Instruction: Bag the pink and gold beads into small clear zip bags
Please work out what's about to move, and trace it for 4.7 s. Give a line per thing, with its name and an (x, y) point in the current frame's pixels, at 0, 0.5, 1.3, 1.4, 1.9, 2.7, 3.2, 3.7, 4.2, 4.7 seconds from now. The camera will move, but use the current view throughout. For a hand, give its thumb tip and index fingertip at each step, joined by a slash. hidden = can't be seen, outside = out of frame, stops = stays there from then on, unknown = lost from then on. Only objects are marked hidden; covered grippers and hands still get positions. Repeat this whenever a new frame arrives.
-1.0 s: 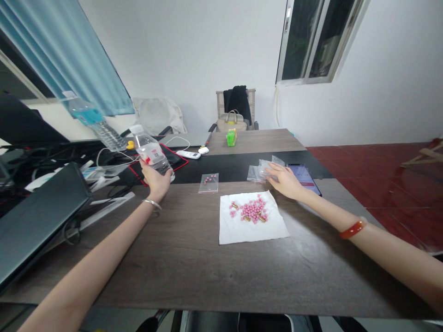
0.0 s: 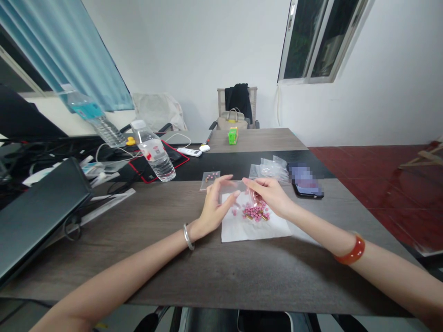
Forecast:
small clear zip bag: (247, 195) (239, 205) (234, 187) (235, 185) (237, 202) (236, 206) (236, 205) (236, 204) stops
left hand: (237, 194)/(231, 178) (230, 191)/(229, 186) (238, 200)/(236, 204) (237, 200)/(237, 203) (247, 211)/(243, 196) (251, 220)/(243, 181) (249, 214)/(242, 183) (249, 212)/(239, 181) (246, 206)/(241, 185) (248, 212)/(244, 187)
right hand: (242, 180)/(250, 196) (243, 206)/(249, 211) (241, 201)/(237, 199) (242, 200)/(239, 198) (240, 199)/(242, 202) (238, 200)/(239, 201) (240, 203)/(241, 197) (242, 197)/(242, 193) (261, 196)/(255, 198) (262, 196)/(259, 197)

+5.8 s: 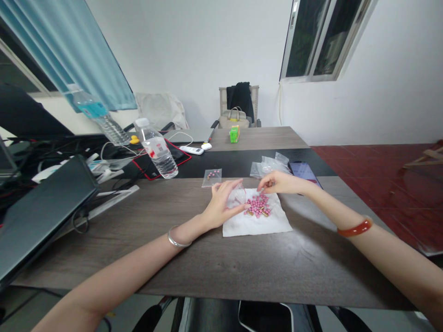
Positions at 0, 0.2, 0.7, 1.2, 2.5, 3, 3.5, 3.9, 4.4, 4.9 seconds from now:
right hand: (263, 193)/(258, 195) (265, 195)/(259, 198) (264, 197)/(261, 198) (248, 192)/(246, 192) (268, 196)/(267, 199) (272, 198)/(269, 201) (250, 194)/(248, 195) (251, 188)/(249, 190) (264, 195)/(259, 194) (264, 193)/(261, 196)

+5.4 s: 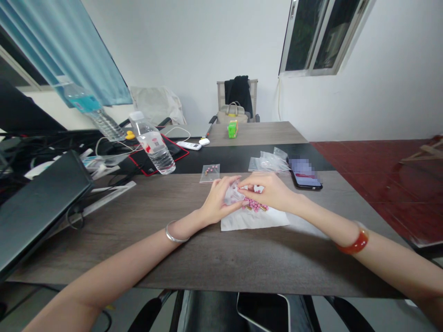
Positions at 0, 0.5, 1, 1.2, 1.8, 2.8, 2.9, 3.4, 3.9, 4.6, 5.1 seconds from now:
small clear zip bag: (233, 194) (234, 192) (234, 193) (235, 193) (233, 193) (232, 193) (231, 194) (232, 196) (231, 192) (244, 205) (245, 209)
left hand: (247, 205)/(243, 180) (247, 204)/(243, 179) (246, 204)/(243, 179) (246, 204)/(242, 179) (245, 202)/(242, 179) (242, 197)/(237, 177) (243, 197)/(236, 177) (245, 200)/(238, 180) (241, 195)/(228, 173) (238, 196)/(235, 202) (240, 204)/(240, 212)
right hand: (241, 191)/(239, 194) (255, 185)/(252, 187) (260, 192)/(256, 193) (259, 190)/(258, 191) (240, 190)/(238, 190) (249, 206)/(249, 205) (249, 198)/(248, 197) (237, 191)/(233, 190) (234, 195)/(238, 197) (252, 196)/(252, 200) (251, 204)/(250, 206)

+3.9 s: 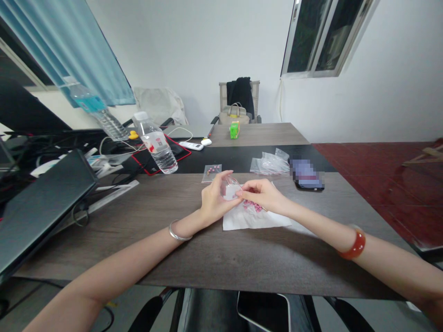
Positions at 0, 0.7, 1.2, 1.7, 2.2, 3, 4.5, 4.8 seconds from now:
small clear zip bag: (233, 192) (244, 203) (247, 207) (247, 210) (247, 213) (245, 213) (226, 168) (221, 171)
left hand: (242, 195)/(230, 172) (240, 195)/(236, 201) (242, 203)/(242, 211) (244, 208)/(244, 212) (244, 211)/(242, 218) (242, 212)/(242, 220) (221, 169)/(222, 171) (217, 174)/(219, 173)
right hand: (236, 194)/(240, 196) (254, 195)/(253, 199) (253, 203)/(252, 205) (253, 206)/(252, 210) (249, 211)/(248, 214) (248, 214)/(247, 218) (230, 170)/(222, 161) (228, 174)/(219, 166)

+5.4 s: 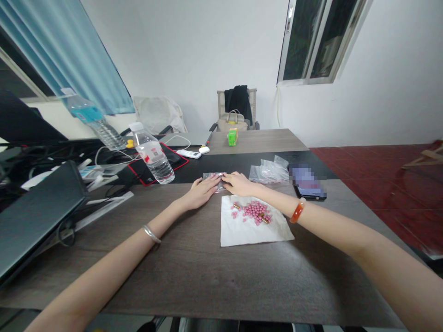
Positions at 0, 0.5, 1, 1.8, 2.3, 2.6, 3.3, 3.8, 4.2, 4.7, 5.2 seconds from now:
small clear zip bag: hidden (253, 174) (255, 172) (232, 187) (242, 222) (249, 240) (242, 243) (242, 247) stops
left hand: (216, 187)/(222, 179) (215, 186)/(223, 177) (217, 179)/(222, 175) (227, 182)/(225, 173) (229, 206)/(223, 186) (255, 267)/(251, 211) (262, 270)/(251, 223) (260, 276)/(256, 224) (260, 276)/(253, 223) (260, 281)/(255, 222) (261, 277)/(255, 221)
right hand: (224, 185)/(218, 183) (247, 182)/(247, 171) (260, 169)/(256, 175) (242, 184)/(240, 183) (251, 220)/(248, 220) (246, 234)/(251, 240) (246, 242)/(248, 236) (245, 234)/(251, 241) (249, 237)/(245, 234) (246, 240)/(248, 237) (245, 245)/(248, 240)

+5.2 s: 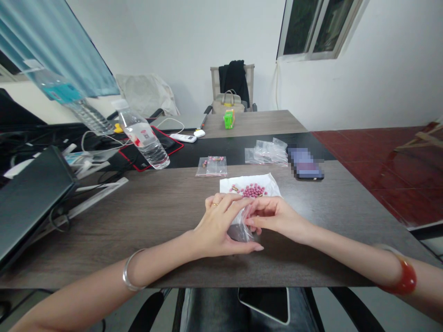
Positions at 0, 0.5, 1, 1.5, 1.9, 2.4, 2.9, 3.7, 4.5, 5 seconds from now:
small clear zip bag: (241, 226) (244, 225) (239, 214) (241, 222) (240, 220) (234, 208) (234, 207) (236, 207) (232, 202) (234, 203)
left hand: (259, 251)/(253, 201) (261, 249)/(253, 198) (258, 237)/(244, 197) (254, 234)/(251, 202) (253, 235)/(252, 198) (249, 218)/(243, 191) (247, 216)/(244, 190) (248, 216)/(245, 191) (245, 208)/(241, 187) (246, 209)/(243, 188)
right hand: (245, 224)/(247, 220) (245, 215)/(249, 215) (246, 217)/(247, 214) (242, 230)/(233, 230) (245, 222)/(241, 219) (265, 183)/(259, 182) (265, 188)/(261, 190) (258, 195)/(246, 190) (264, 188)/(256, 187) (265, 187)/(258, 185)

